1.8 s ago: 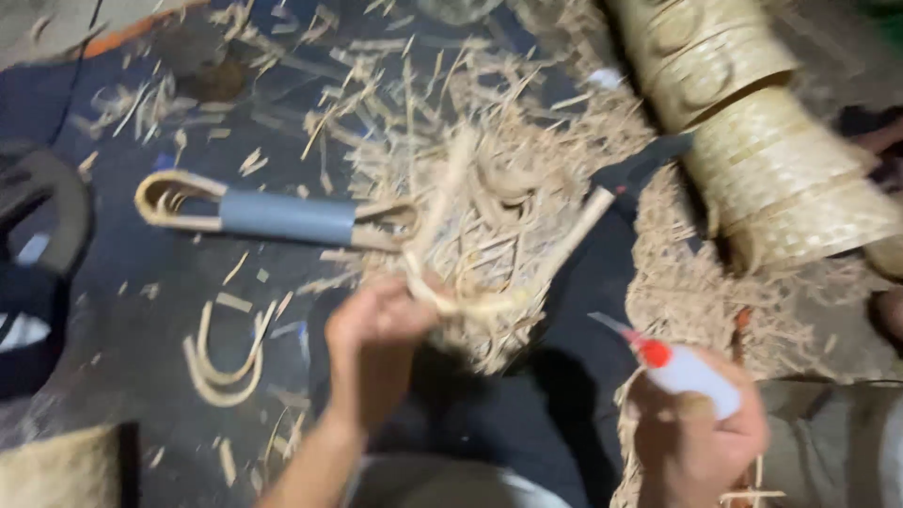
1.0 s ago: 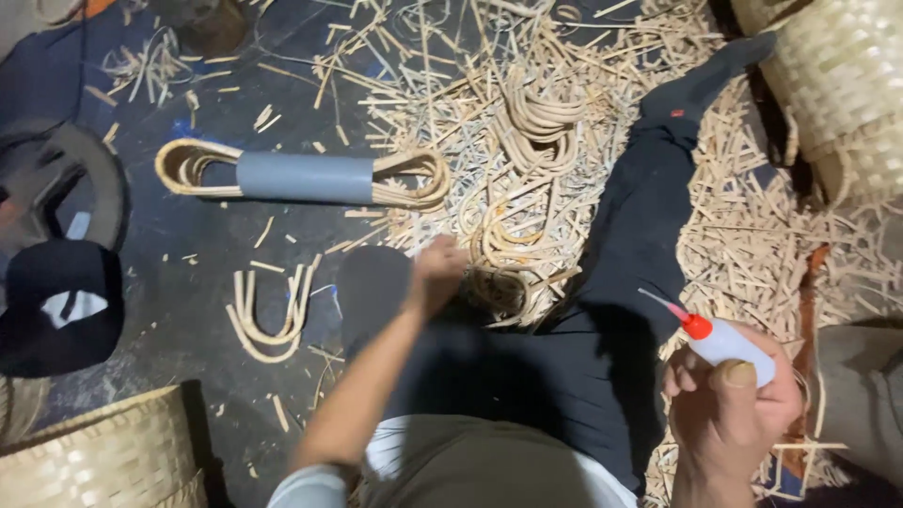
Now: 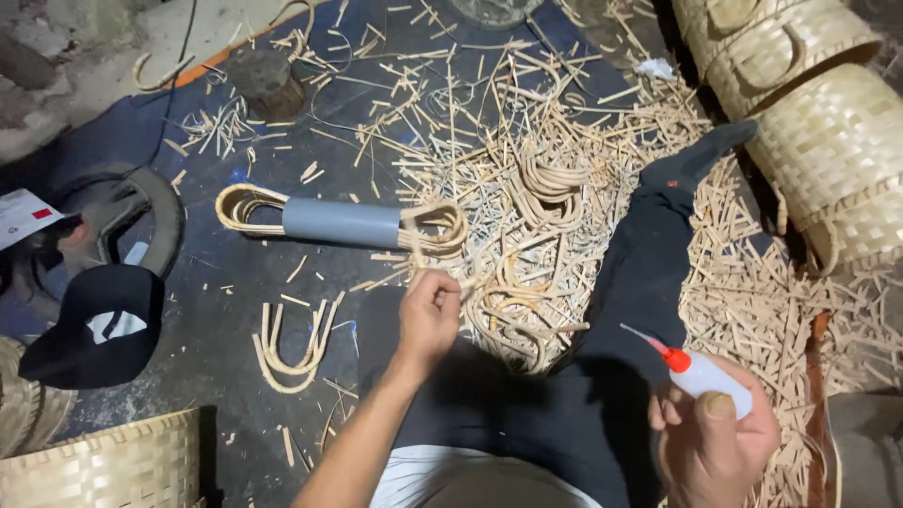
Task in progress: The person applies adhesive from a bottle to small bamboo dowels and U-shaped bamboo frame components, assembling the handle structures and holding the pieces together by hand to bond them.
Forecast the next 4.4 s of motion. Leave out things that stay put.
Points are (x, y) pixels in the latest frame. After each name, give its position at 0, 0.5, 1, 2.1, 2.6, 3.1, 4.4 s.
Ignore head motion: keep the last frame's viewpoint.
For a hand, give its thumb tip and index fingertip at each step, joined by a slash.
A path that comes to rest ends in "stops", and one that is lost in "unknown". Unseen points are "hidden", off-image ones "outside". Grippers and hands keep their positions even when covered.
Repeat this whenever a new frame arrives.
glue bottle with red cap: (707, 381) (704, 375) (703, 363) (718, 398) (715, 397) (731, 400) (721, 403)
U-shaped bamboo handle: (422, 262) (404, 307) (464, 293) (566, 343) (563, 343) (558, 350) (554, 346)
left hand: (459, 286)/(455, 286) (414, 313)/(393, 297) (458, 294)/(454, 275) (560, 360)/(562, 327) (555, 360)/(556, 326) (550, 361)/(550, 330) (544, 361)/(548, 329)
right hand: (723, 399)/(699, 367) (719, 391)/(691, 362) (719, 386)/(694, 350) (698, 396)/(731, 375) (693, 395)/(727, 375) (719, 406)/(734, 379) (708, 406)/(729, 379)

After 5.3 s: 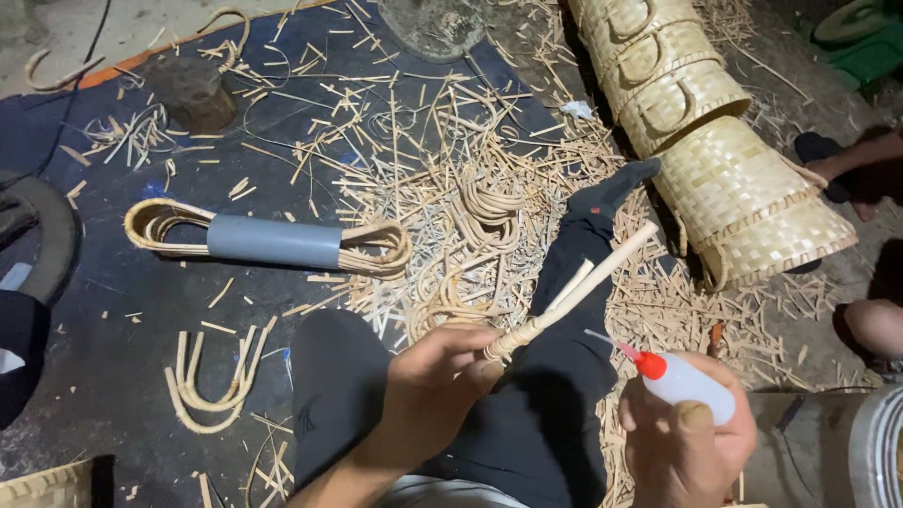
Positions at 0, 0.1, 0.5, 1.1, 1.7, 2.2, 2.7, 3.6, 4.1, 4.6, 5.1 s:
glue bottle with red cap: (686, 387) (676, 388) (667, 387) (642, 390) (642, 389) (641, 392) (651, 397) (642, 402) (655, 401) (640, 405) (630, 422)
U-shaped bamboo handle: (498, 349) (495, 348) (461, 329) (454, 334) (454, 335) (451, 337) (429, 337) (195, 435) stops
U-shaped bamboo handle: hidden hidden hidden hidden hidden hidden hidden hidden (425, 315) (410, 347) (482, 371)
left hand: (491, 371)/(490, 342) (488, 369)/(489, 342) (445, 328)/(443, 306) (443, 337)/(437, 312) (440, 338)/(433, 314) (443, 339)/(434, 318) (399, 343)/(401, 318) (411, 340)/(414, 334) (422, 317)/(418, 312) (404, 327)/(407, 321) (475, 374)/(482, 347)
right hand: (697, 405)/(671, 367) (693, 409)/(666, 369) (670, 404)/(657, 369) (633, 397)/(643, 372) (630, 397)/(642, 373) (630, 396)/(644, 375) (648, 407)/(636, 382) (652, 421)/(636, 404) (669, 420)/(650, 401) (653, 422)/(632, 397) (623, 429)/(626, 398)

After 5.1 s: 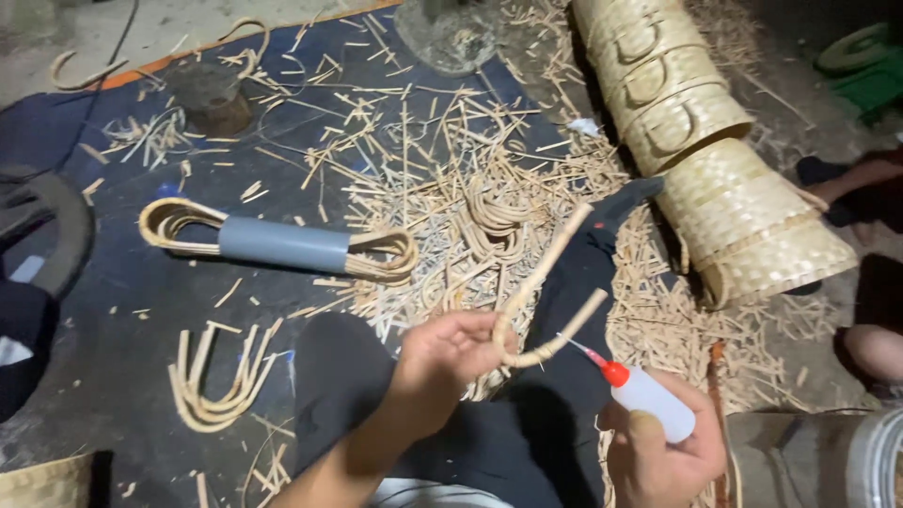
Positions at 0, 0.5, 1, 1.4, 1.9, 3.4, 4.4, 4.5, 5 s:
glue bottle with red cap: (650, 402) (658, 417) (656, 421) (651, 424) (645, 418) (640, 417) (652, 413) stops
U-shaped bamboo handle: (505, 347) (526, 362) (523, 367) (525, 366) (536, 366) (535, 375) (524, 373) stops
left hand: (498, 349)/(506, 325) (522, 373)/(530, 343) (524, 379)/(526, 347) (518, 383)/(520, 351) (515, 382)/(523, 363) (508, 380)/(519, 358) (504, 381)/(511, 354) stops
right hand: (643, 408)/(647, 380) (636, 416)/(665, 391) (631, 415)/(662, 397) (625, 422)/(659, 400) (627, 413)/(656, 399) stops

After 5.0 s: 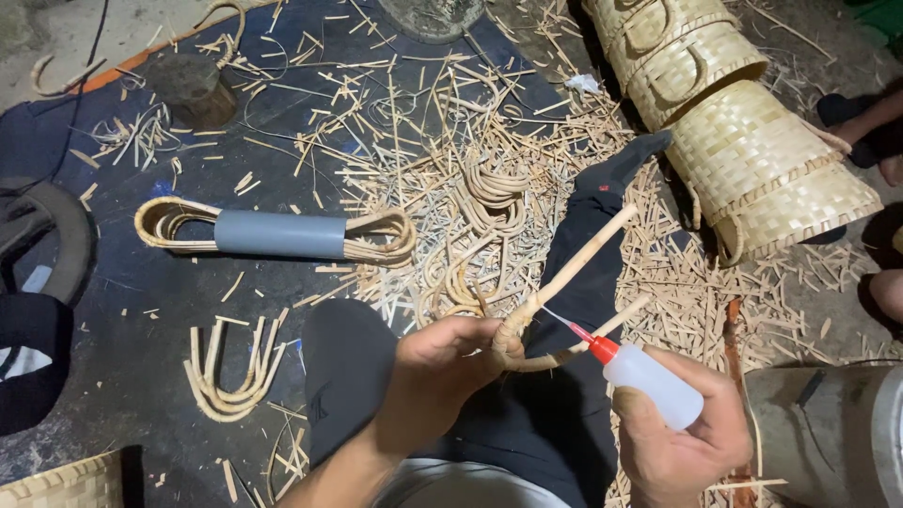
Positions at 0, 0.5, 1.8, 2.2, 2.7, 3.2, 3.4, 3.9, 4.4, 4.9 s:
glue bottle with red cap: (650, 382) (670, 376) (642, 378) (652, 373) (649, 355) (648, 373) (661, 382) (662, 380) (658, 369) (644, 364)
U-shaped bamboo handle: (504, 349) (449, 302) (446, 318) (443, 318) (230, 408) (237, 413) stops
U-shaped bamboo handle: hidden hidden hidden hidden hidden hidden hidden (472, 333) (453, 303) (416, 329)
left hand: (496, 362)/(504, 334) (428, 296)/(430, 271) (426, 317)/(424, 288) (416, 309)/(415, 279) (217, 381)/(211, 377) (468, 368)/(468, 362) (490, 357)/(482, 352) (481, 357)/(479, 347) (445, 316)/(440, 308) (388, 341)/(388, 330)
right hand: (628, 383)/(652, 365) (662, 388)/(662, 357) (623, 382)/(646, 360) (638, 376)/(655, 352) (664, 376)/(648, 357) (664, 388)/(647, 370) (675, 396)/(657, 379) (677, 395)/(657, 375) (674, 383)/(655, 365) (660, 376)/(640, 360)

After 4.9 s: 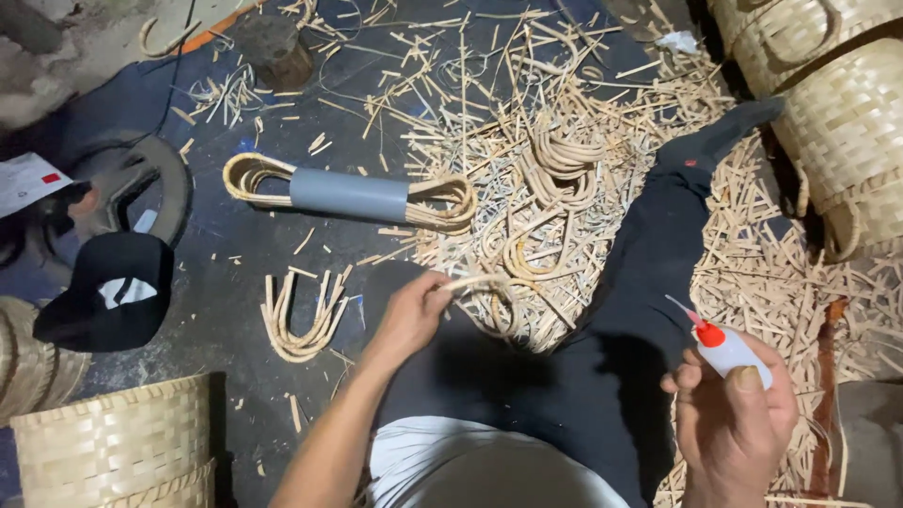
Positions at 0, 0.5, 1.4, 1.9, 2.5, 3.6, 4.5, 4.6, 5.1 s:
glue bottle with red cap: (731, 356) (716, 350) (763, 417) (758, 408) (756, 408) (760, 410) (794, 389) (795, 391) (780, 395)
U-shaped bamboo handle: (477, 285) (478, 287) (597, 334) (603, 332) (601, 335) (597, 335) stops
left hand: (448, 294)/(449, 283) (473, 299)/(463, 275) (593, 338)/(602, 317) (596, 340)/(604, 315) (595, 342)/(600, 318) (596, 336)/(598, 315) (588, 332)/(594, 313) (588, 337)/(592, 317) (581, 343)/(587, 320)
right hand: (749, 371)/(726, 350) (731, 368)/(713, 341) (733, 414)/(776, 391) (726, 402)/(774, 380) (725, 405)/(771, 383) (730, 404)/(774, 383) (795, 410)/(804, 358) (781, 407)/(797, 358) (765, 406)/(793, 363)

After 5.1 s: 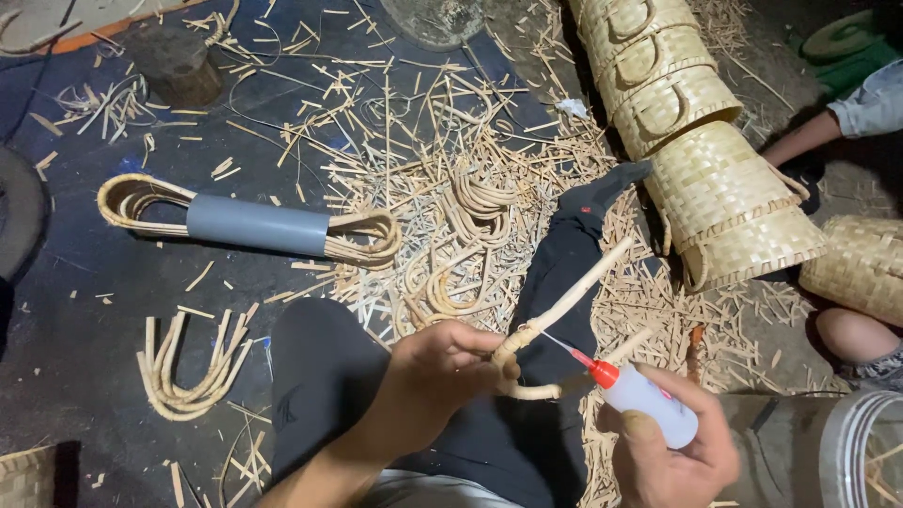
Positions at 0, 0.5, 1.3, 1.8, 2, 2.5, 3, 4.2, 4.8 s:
glue bottle with red cap: (646, 402) (648, 406) (638, 399) (641, 398) (642, 396) (629, 404) (663, 399) (626, 410) (626, 410)
U-shaped bamboo handle: (502, 370) (502, 369) (499, 372) (498, 371) (499, 371) (504, 366) (455, 334) (439, 344) (437, 346)
left hand: (495, 377)/(499, 355) (495, 378)/(498, 356) (496, 369)/(511, 366) (492, 364)/(505, 354) (500, 367)/(509, 356) (508, 367)/(503, 349) (405, 318)/(428, 310) (415, 335)/(418, 315) (412, 337)/(410, 315)
right hand: (638, 412)/(651, 375) (634, 410)/(654, 380) (627, 401)/(644, 369) (628, 404)/(643, 373) (631, 404)/(645, 371) (608, 402)/(634, 376) (661, 403)/(661, 376) (616, 413)/(629, 383) (615, 414)/(628, 384)

